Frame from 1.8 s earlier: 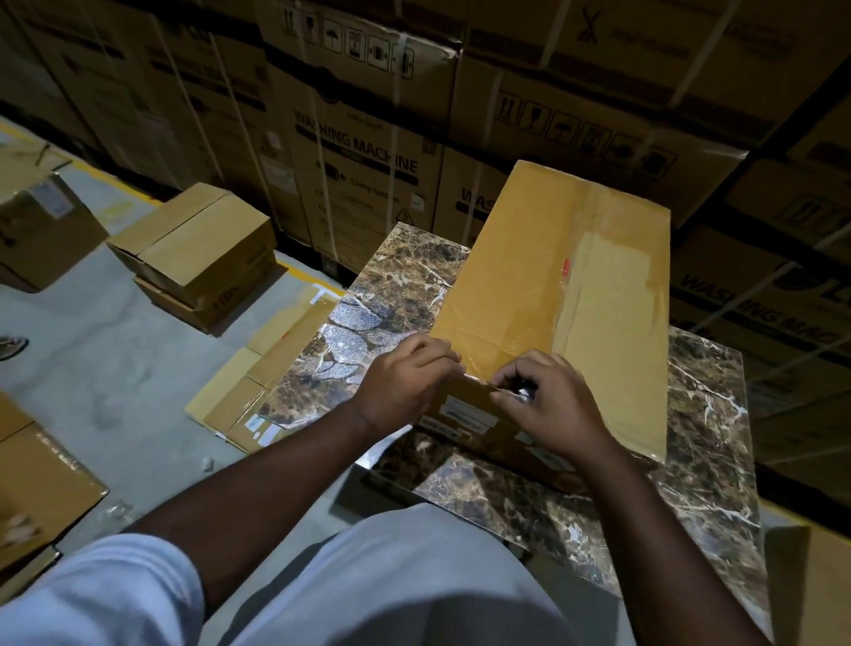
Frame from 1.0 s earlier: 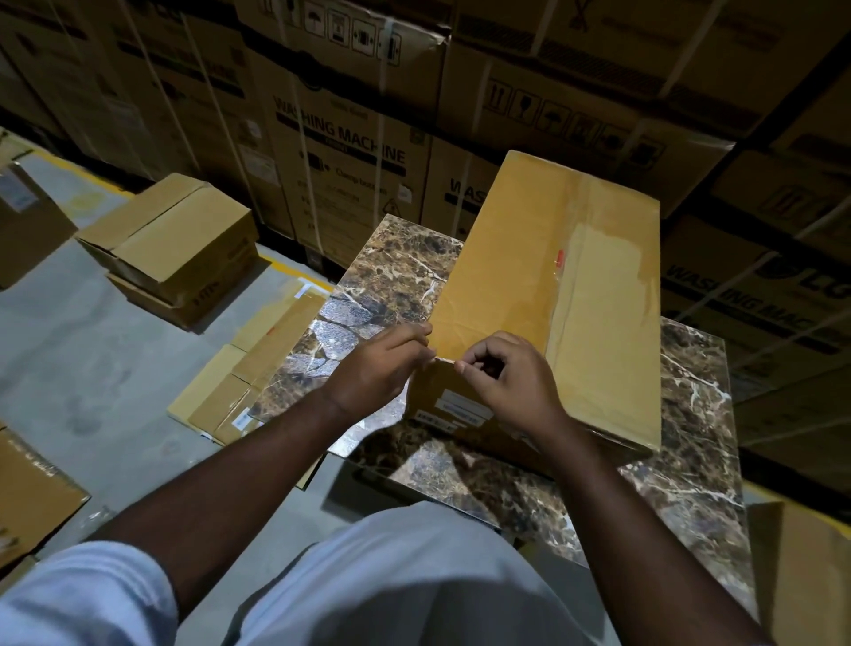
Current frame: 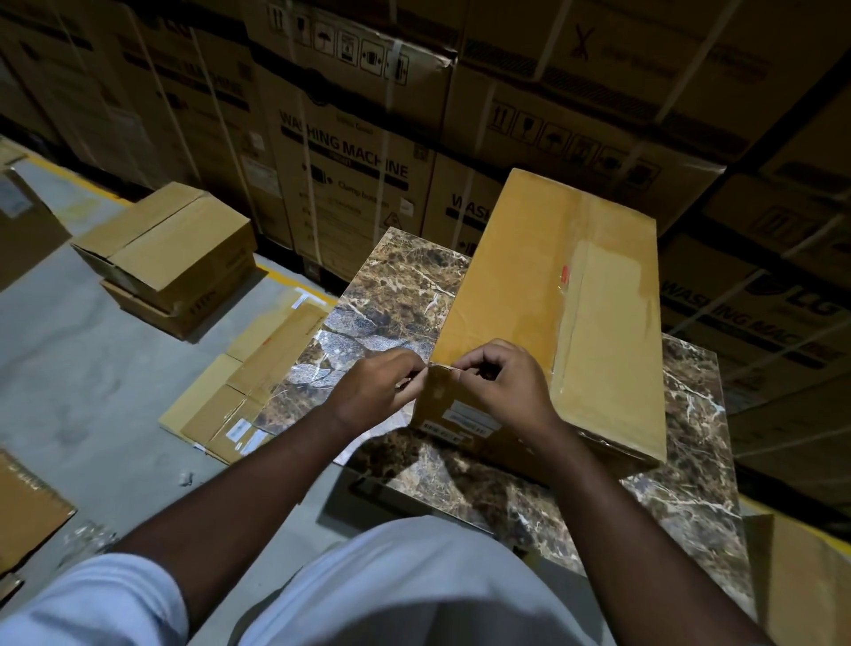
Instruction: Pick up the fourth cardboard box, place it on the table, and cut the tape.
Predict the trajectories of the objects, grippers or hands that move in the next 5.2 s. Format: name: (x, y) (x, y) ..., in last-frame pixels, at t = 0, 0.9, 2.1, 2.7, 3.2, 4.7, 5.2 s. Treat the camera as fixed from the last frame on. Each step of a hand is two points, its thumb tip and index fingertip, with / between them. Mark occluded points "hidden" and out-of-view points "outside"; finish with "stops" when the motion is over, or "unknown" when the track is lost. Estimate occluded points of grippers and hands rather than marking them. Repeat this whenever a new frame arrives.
short strip of clear tape: (445, 368) (446, 368) (445, 360) (445, 362) (476, 354) (637, 438) (752, 469)
left hand: (429, 368)/(421, 370) (416, 368)/(433, 351) (418, 339)/(445, 318) (423, 361)/(420, 357) (480, 339)/(482, 333) (584, 425)/(592, 390) (589, 419)/(576, 412)
right hand: (449, 372)/(457, 371) (451, 374)/(456, 372) (454, 361)/(462, 367) (453, 366)/(461, 371) (443, 364)/(457, 363) (760, 430)/(689, 437) (769, 450)/(798, 434)

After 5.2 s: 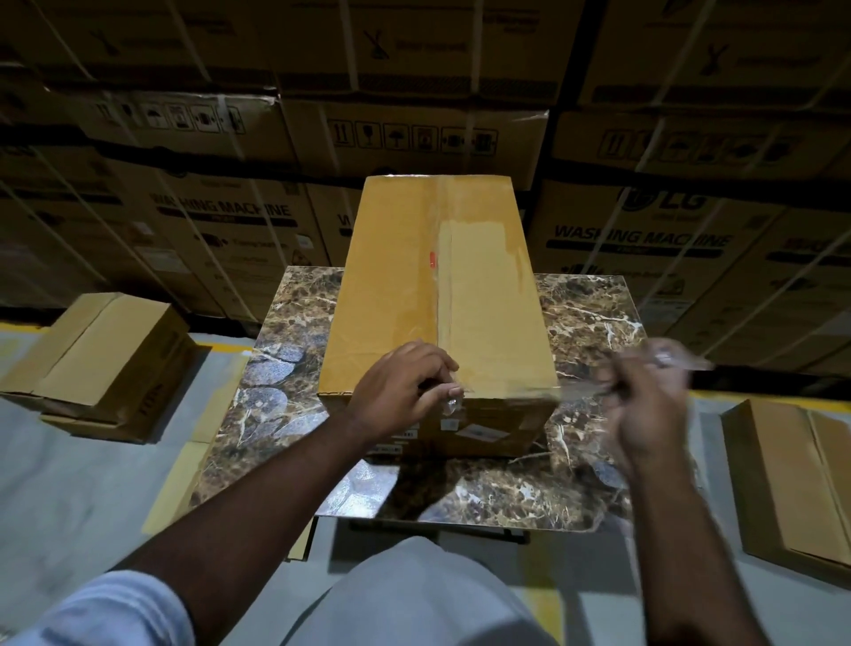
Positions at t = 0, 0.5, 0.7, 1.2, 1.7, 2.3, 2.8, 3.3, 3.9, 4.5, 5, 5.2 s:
large brown cardboard box: (437, 304) (438, 304) (439, 305) (441, 302) (432, 320) stops
short strip of clear tape: (605, 380) (525, 392) (555, 382) (619, 402) (625, 420) (748, 620) outside outside hidden hidden hidden hidden
left hand: (461, 388)/(450, 385) (510, 389)/(520, 362) (521, 390)/(515, 364) (555, 400)/(534, 364) (630, 404)/(651, 419) (751, 613)/outside outside outside outside outside (752, 611)/(795, 621) (513, 511)/(546, 502)
right hand: (610, 358)/(631, 334) (511, 406)/(524, 382) (560, 384)/(568, 394) (659, 391)/(675, 405) (621, 434)/(596, 438) (768, 644)/(828, 599) outside outside outside outside (823, 643)/(832, 640) (567, 506)/(556, 504)

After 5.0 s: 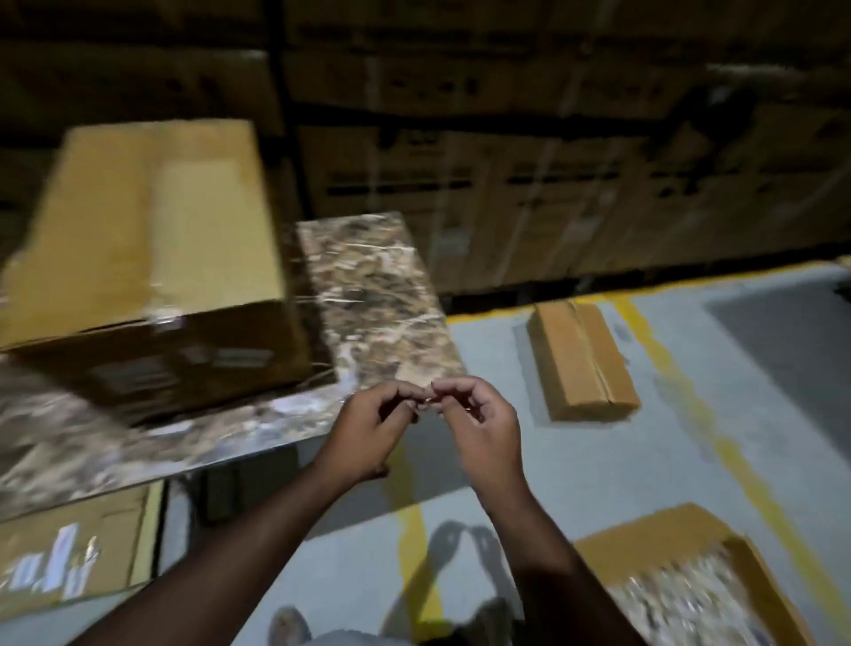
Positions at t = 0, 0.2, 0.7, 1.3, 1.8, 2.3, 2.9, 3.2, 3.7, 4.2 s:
large brown cardboard box: (160, 260) (160, 260) (150, 242) (141, 240) (116, 252) (133, 264) (129, 250) (116, 253) (98, 282) (96, 285)
long strip of clear tape: (157, 210) (157, 210) (157, 210) (157, 210) (137, 234) (170, 253) (199, 257) (193, 267) (189, 267) (270, 236)
left hand: (410, 403)/(429, 396) (209, 393)/(220, 369) (139, 341)/(133, 284) (135, 326)/(115, 300) (47, 333)/(30, 324) (61, 330)/(26, 306) (192, 324)/(107, 269) (177, 355)/(113, 276) outside (38, 273)/(11, 237)
right hand: (444, 403)/(435, 394) (236, 366)/(210, 361) (128, 315)/(154, 352) (108, 280)/(98, 302) (44, 284)/(31, 316) (80, 266)/(93, 241) (146, 226)/(166, 210) (145, 233)/(162, 219) (142, 220)/(134, 211) (233, 159)/(220, 163)

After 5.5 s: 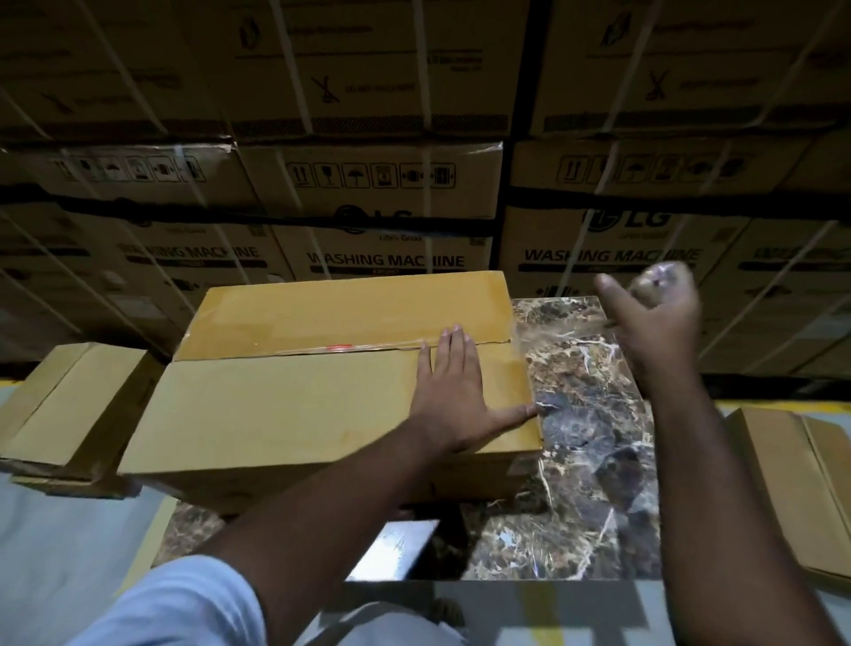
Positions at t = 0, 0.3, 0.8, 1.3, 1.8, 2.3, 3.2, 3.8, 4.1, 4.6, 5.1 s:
large brown cardboard box: (346, 386) (347, 386) (351, 389) (479, 336) (476, 354) (482, 368) (519, 367) (500, 370) (491, 379) (478, 385) (480, 389)
long strip of clear tape: (592, 320) (530, 338) (541, 363) (547, 424) (513, 435) (514, 446) (538, 446) (534, 442) (536, 446) (534, 440) (530, 456)
left hand: (533, 404)/(464, 334) (538, 386)/(488, 323) (538, 395)/(497, 336) (530, 437)/(534, 404) (465, 443)/(474, 430) (459, 460)/(460, 443) (450, 465)/(449, 455) (418, 484)/(434, 466) (409, 476)/(404, 466) (404, 476)/(414, 445) (379, 491)/(395, 490)
right hand: (592, 283)/(625, 281) (495, 331)/(528, 339) (539, 344)/(541, 366) (561, 410)/(550, 427) (484, 462)/(519, 433) (515, 464)/(519, 431) (546, 459)/(539, 441) (542, 456)/(537, 444) (529, 459)/(537, 447) (525, 457)/(535, 448) (507, 466)/(529, 452)

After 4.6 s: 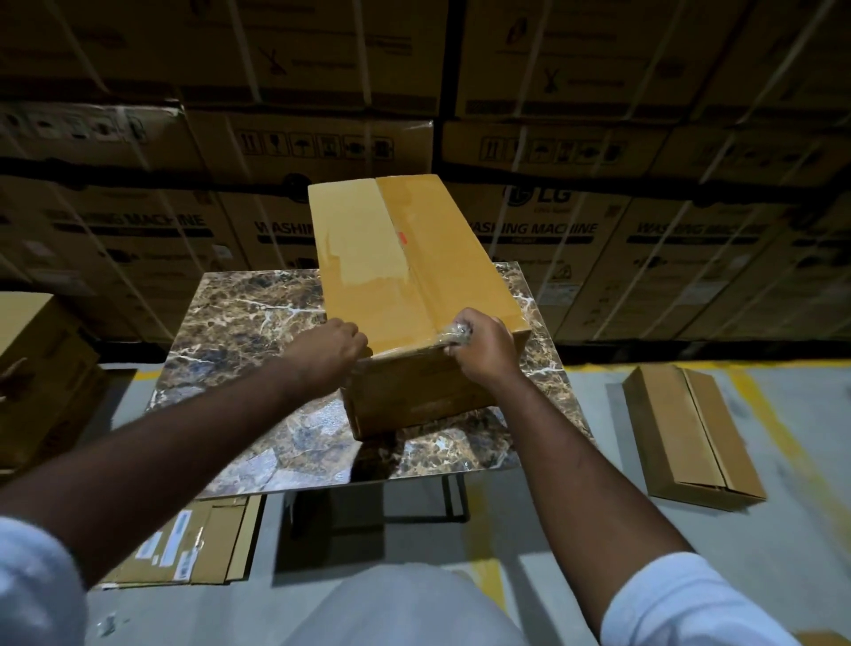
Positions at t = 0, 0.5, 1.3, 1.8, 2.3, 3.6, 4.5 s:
long strip of clear tape: (453, 334) (450, 341) (436, 358) (430, 368) (432, 365) stops
left hand: (351, 370)/(359, 346) (331, 381)/(344, 375) (373, 368)/(360, 364) (381, 378)/(380, 396) (374, 386)/(382, 386) (375, 377)/(368, 390) (364, 381)/(353, 370)
right hand: (448, 350)/(454, 338) (432, 350)/(449, 339) (395, 356)/(437, 360) (388, 370)/(448, 359) (393, 372)/(432, 370) (393, 372)/(445, 368) (400, 369)/(450, 363)

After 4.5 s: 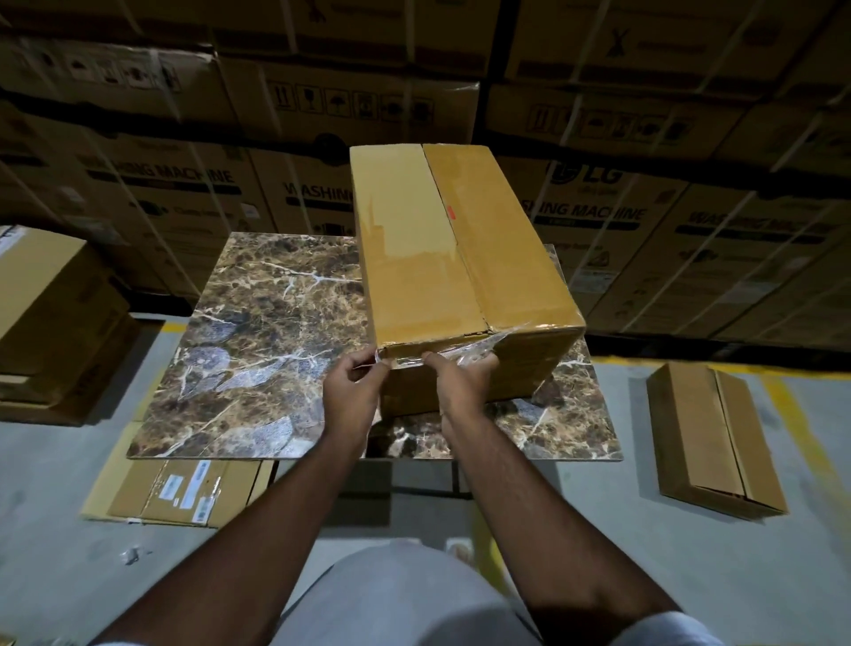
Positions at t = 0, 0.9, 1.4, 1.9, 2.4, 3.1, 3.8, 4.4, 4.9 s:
large brown cardboard box: (456, 266) (455, 269) (448, 266) (456, 270) (456, 270) (456, 267) (461, 269) (471, 266) (477, 263)
long strip of clear tape: (463, 352) (474, 355) (467, 363) (459, 370) (459, 361) (508, 367) (570, 355) (603, 305) (704, 322)
left hand: (387, 363)/(376, 350) (378, 351)/(383, 366) (395, 395)/(394, 407) (425, 386)/(421, 406) (428, 381)/(428, 403) (447, 349)/(467, 315) (485, 341)/(495, 304) (546, 345)/(551, 293) (552, 335)/(551, 293)
right hand: (425, 353)/(477, 351) (435, 357)/(502, 353) (424, 359)/(480, 352) (442, 369)/(472, 357) (431, 368)/(470, 356) (525, 387)/(522, 379) (576, 349)/(591, 346) (552, 318)/(592, 302) (690, 320)/(699, 322)

